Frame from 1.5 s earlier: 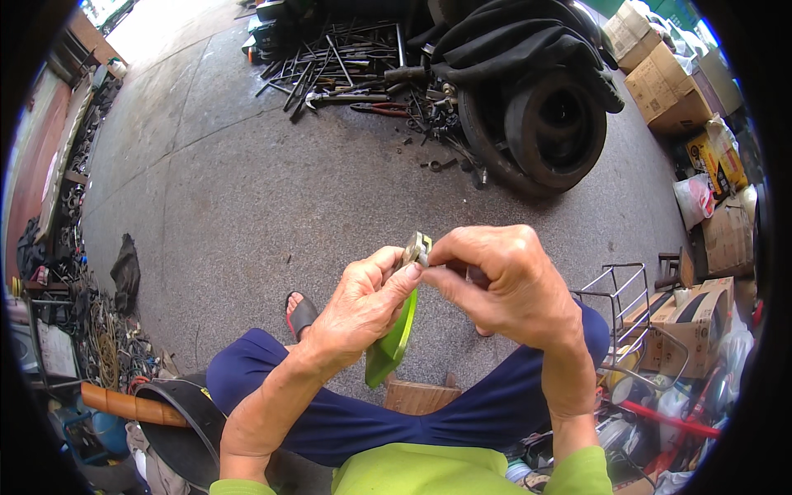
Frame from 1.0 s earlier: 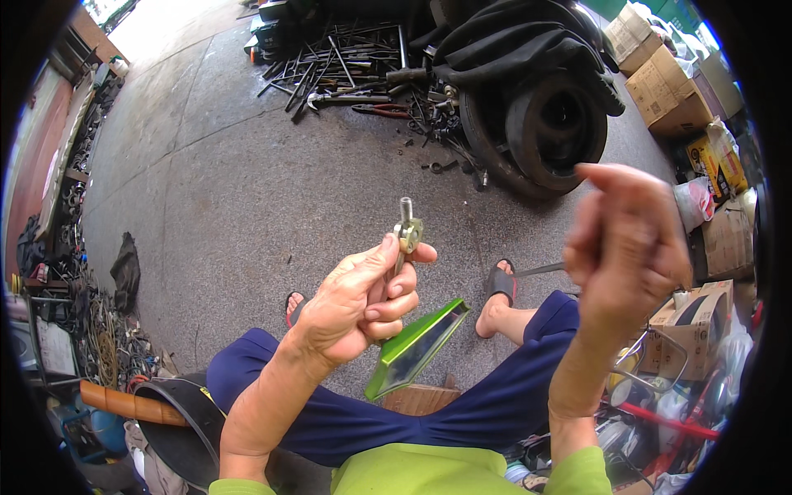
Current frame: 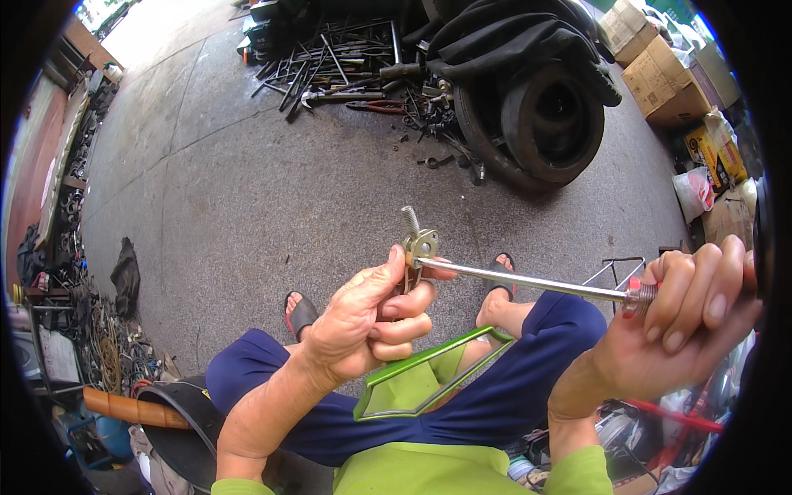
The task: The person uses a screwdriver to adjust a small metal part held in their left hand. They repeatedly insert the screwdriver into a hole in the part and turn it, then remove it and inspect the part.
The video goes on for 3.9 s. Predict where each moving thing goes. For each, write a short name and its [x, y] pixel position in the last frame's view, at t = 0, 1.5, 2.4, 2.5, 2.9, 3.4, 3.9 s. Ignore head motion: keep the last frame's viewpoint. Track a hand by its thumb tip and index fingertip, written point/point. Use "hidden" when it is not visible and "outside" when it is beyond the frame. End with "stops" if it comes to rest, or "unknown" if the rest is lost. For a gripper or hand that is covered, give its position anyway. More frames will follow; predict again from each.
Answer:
green side mirror with metal swivel mount: [418, 365] [410, 337] [391, 329] [388, 330] [392, 333] stops
red-handled screwdriver: [594, 292] [612, 242] [446, 269] [439, 274] [468, 224] [451, 269] [463, 278]
left hand: [389, 246]/[449, 267] [360, 219]/[417, 235] [409, 258]/[420, 259] [405, 258]/[416, 259] [418, 262]/[429, 262] [409, 258]/[424, 258] [405, 257]/[423, 264]

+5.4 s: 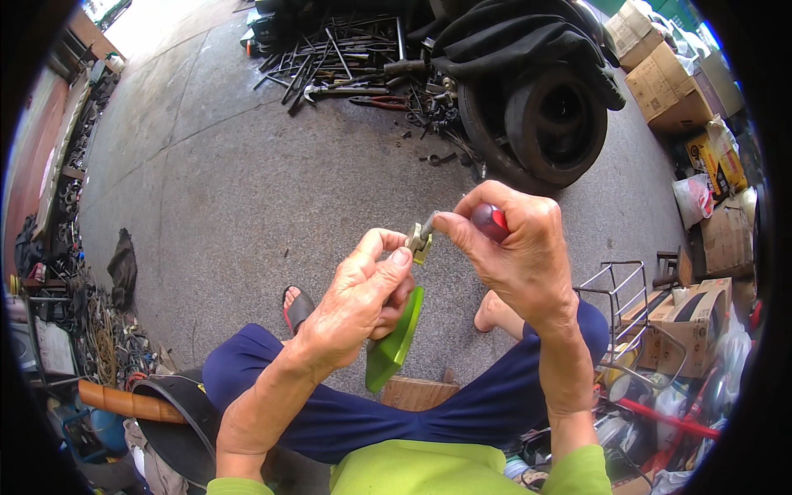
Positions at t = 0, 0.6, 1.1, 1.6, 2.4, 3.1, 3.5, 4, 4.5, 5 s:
green side mirror with metal swivel mount: [395, 337] [391, 335] [390, 335] [392, 330] [407, 300] [377, 339] [381, 342] [388, 345] [397, 329] [399, 324]
red-handled screwdriver: [489, 222] [484, 258] [490, 237] [501, 277] [475, 246] [570, 233] [613, 248] [521, 229] [482, 258] [480, 262]
left hand: [405, 250]/[413, 253] [402, 251]/[411, 248] [404, 253]/[413, 247] [410, 259]/[417, 237] [412, 261]/[418, 238] [386, 239]/[412, 226] [396, 247]/[421, 242] [412, 261]/[428, 255] [414, 264]/[424, 257] [417, 267]/[423, 257]
right hand: [443, 221]/[467, 219] [436, 264]/[442, 254] [441, 236]/[469, 232] [443, 293]/[444, 276] [423, 272]/[443, 197] [578, 156]/[547, 168] [737, 236]/[683, 183] [477, 209]/[466, 195] [445, 247]/[434, 231] [434, 268]/[439, 241]

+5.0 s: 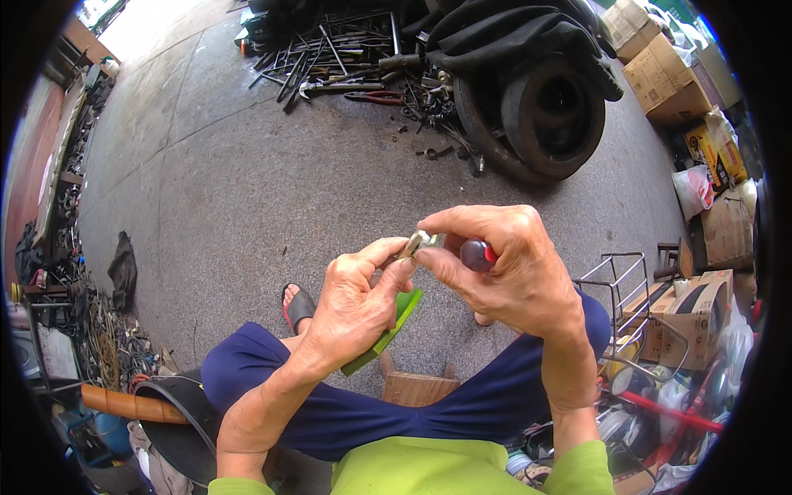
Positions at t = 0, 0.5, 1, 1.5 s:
red-handled screwdriver: [478, 255] [486, 224] [478, 275] [486, 249]
right hand: [430, 261]/[435, 234] [441, 226]/[456, 205] [428, 273]/[429, 249] [443, 252]/[449, 227]

